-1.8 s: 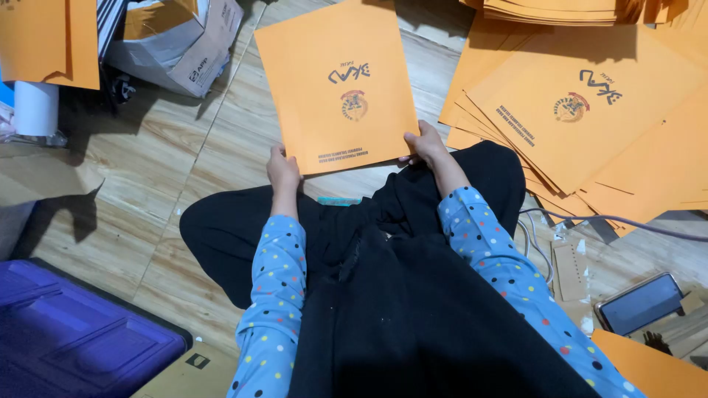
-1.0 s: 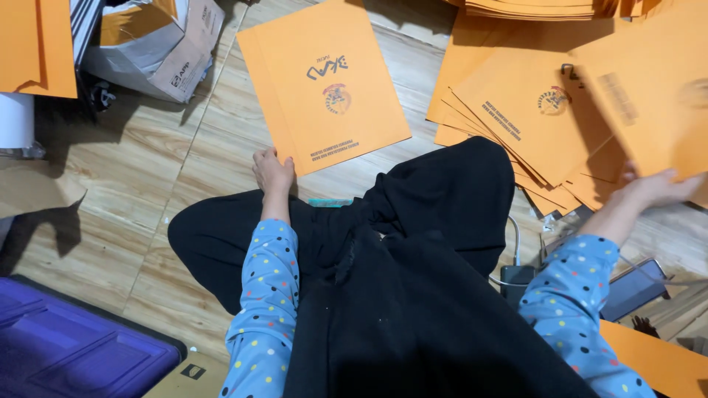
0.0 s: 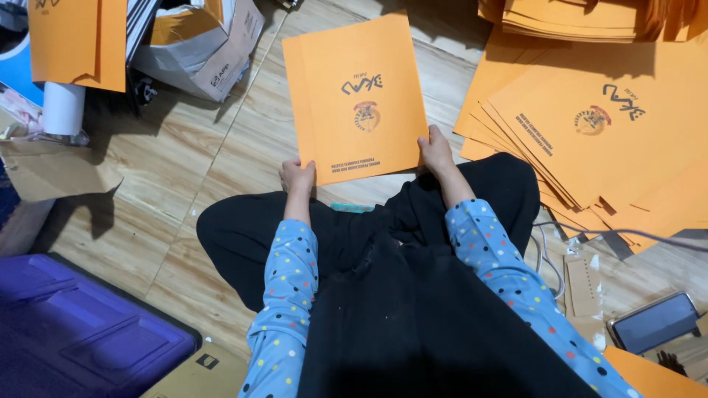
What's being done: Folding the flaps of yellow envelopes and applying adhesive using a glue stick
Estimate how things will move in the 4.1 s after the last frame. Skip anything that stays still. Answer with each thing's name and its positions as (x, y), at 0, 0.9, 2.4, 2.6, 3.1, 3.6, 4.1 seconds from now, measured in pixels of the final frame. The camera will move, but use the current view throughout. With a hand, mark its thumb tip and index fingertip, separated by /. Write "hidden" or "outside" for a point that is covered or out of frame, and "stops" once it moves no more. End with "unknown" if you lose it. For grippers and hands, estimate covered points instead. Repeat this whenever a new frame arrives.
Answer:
stack of yellow envelopes: (357, 99) (361, 97) (378, 87) (385, 88) (359, 157) (349, 103) (330, 86)
yellow printed envelope: (357, 97) (361, 94) (312, 55) (247, 41) (334, 59) (348, 99) hidden
left hand: (313, 162)/(299, 163) (307, 153)/(302, 154) (238, 63)/(240, 53) (122, 38)/(118, 24) (251, 137)/(245, 134) (295, 164)/(295, 164) (308, 129)/(272, 131)
right hand: (417, 137)/(421, 133) (428, 130)/(429, 129) (433, 136)/(431, 136) (439, 149)/(436, 143) (419, 152)/(418, 145) (411, 148)/(415, 136) (422, 136)/(422, 118)

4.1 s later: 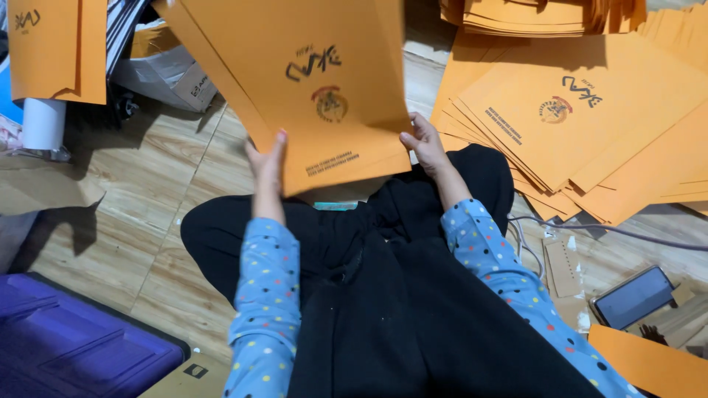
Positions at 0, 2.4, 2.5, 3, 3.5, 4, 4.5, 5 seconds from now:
stack of yellow envelopes: (310, 88) (342, 114) (342, 114) (340, 113) (312, 185) (340, 106) (327, 29) (339, 82)
bunch of yellow envelopes: (559, 108) (563, 93) (564, 93) (466, 86) (357, 79) (347, 91) hidden hidden
left hand: (291, 130)/(256, 135) (301, 155)/(295, 151) (302, 154)/(295, 150) (303, 151)/(292, 146) (253, 122)/(277, 129) (304, 123)/(288, 129) (276, 90)/(259, 78) (287, 107)/(258, 86)
right hand: (400, 131)/(399, 114) (600, 126)/(620, 138) (609, 122)/(630, 126) unknown

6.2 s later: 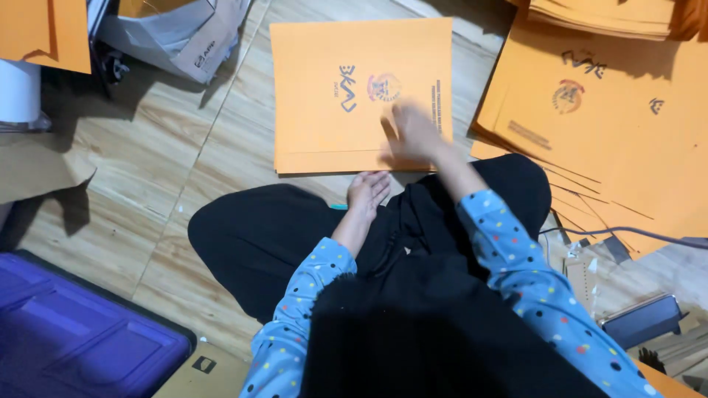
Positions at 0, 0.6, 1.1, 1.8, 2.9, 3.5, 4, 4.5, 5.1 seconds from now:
yellow printed envelope: (362, 93) (361, 96) (362, 97) (361, 88) (365, 79) (352, 76) (350, 75) (346, 74) (352, 81)
small teal stick tool: (338, 206) (338, 206) (338, 206) (338, 206) (338, 206) (342, 206) (360, 140) (446, 82) (302, 175)
left hand: (378, 174)/(374, 170) (350, 175)/(353, 151) (349, 169)/(353, 155) (347, 148)/(345, 147) (300, 152)/(287, 140) (319, 153)/(305, 151) (314, 155)/(299, 148) (314, 154)/(301, 140) (307, 152)/(305, 146)
right hand: (378, 151)/(386, 108) (396, 172)/(386, 140) (387, 159)/(389, 157) (383, 144)/(382, 146) (441, 141)/(446, 126) (348, 218)/(353, 199) (361, 155)/(366, 146) (443, 97)/(451, 87) (313, 183)/(308, 176)

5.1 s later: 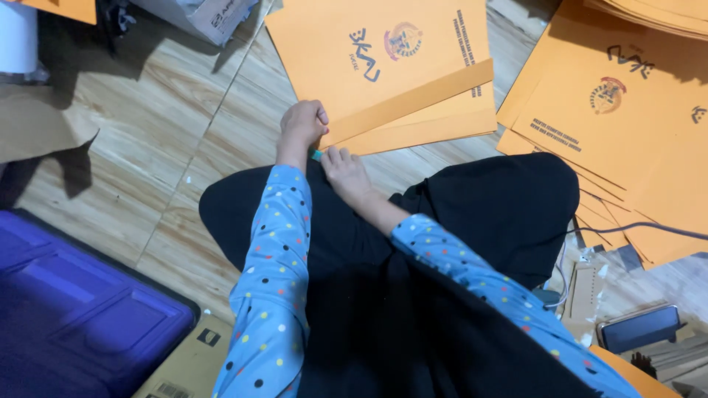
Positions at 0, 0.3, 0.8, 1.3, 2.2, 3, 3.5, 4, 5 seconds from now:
stack of yellow envelopes: (426, 119) (426, 119) (426, 119) (426, 119) (426, 119) (426, 119) (426, 119) (397, 84) (413, 97)
yellow printed envelope: (382, 57) (377, 57) (359, 66) outside hidden hidden hidden hidden hidden
yellow printed envelope: hidden hidden (459, 73) (459, 73) (392, 74) (391, 75) (393, 73) (388, 68) (393, 74)
small teal stick tool: (319, 156) (328, 163) (344, 174) (361, 186) stops
left hand: (324, 131)/(323, 123) (332, 134)/(333, 119) (403, 134)/(397, 132) (333, 111)/(314, 89) (385, 149)/(381, 127) (379, 153)/(379, 130) (379, 153)/(380, 131) (322, 129)/(309, 123) (321, 132)/(306, 123)
right hand: (330, 165)/(325, 157) (337, 191)/(330, 183) (376, 175)/(383, 158) outside/(468, 14) (411, 146)/(414, 130) (410, 142)/(414, 138) (424, 132)/(431, 122) (486, 109)/(494, 107) (409, 137)/(412, 133)

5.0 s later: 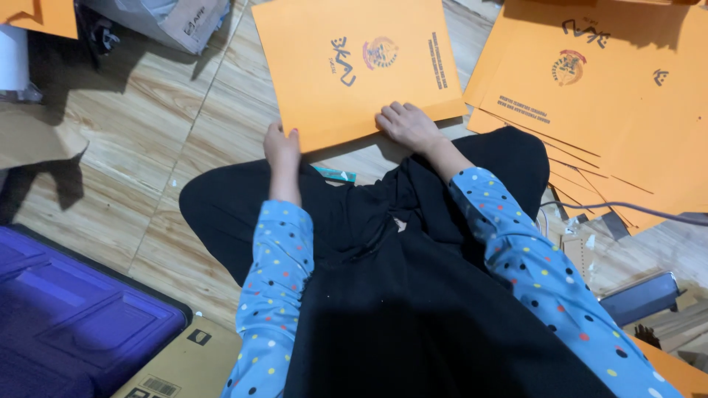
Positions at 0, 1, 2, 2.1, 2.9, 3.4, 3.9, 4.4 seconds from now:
yellow printed envelope: (360, 64) (359, 64) (361, 57) (361, 59) (360, 48) stops
small teal stick tool: (335, 175) (335, 175) (335, 175) (335, 175) (335, 175) (351, 116) (437, 70) (404, 97)
left hand: (299, 127)/(284, 120) (351, 119)/(352, 123) (349, 124)/(343, 106) (345, 125)/(335, 106) (299, 131)/(291, 120) (300, 131)/(286, 124) (302, 127)/(293, 107) (298, 125)/(297, 119)
right hand: (380, 121)/(383, 117) (380, 116)/(384, 114) (389, 95)/(384, 94) (400, 98)/(397, 93) (412, 110)/(418, 99) (357, 135)/(362, 126) (435, 87)/(443, 84) (304, 155)/(303, 153)

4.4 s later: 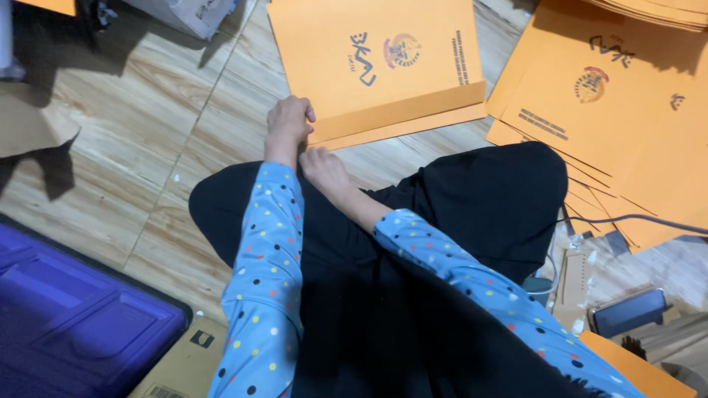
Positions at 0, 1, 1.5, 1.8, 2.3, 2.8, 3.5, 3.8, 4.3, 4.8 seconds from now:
yellow printed envelope: (379, 57) (338, 63) outside hidden hidden hidden hidden hidden hidden hidden
yellow printed envelope: hidden (450, 86) (450, 86) (450, 86) (377, 34) (388, 56) (385, 22) (381, 19) (384, 5) (383, 38)
small teal stick tool: (427, 112) (350, 177) stops
left hand: (310, 127)/(310, 121) (397, 119)/(394, 112) (320, 105)/(304, 81) (368, 117)/(355, 92) (372, 137)/(369, 111) (366, 127)/(368, 114) (358, 113)/(356, 105) (358, 116)/(353, 94) (309, 124)/(296, 106) (310, 125)/(301, 98)
right hand: (317, 161)/(316, 159) (401, 151)/(408, 125) outside unknown

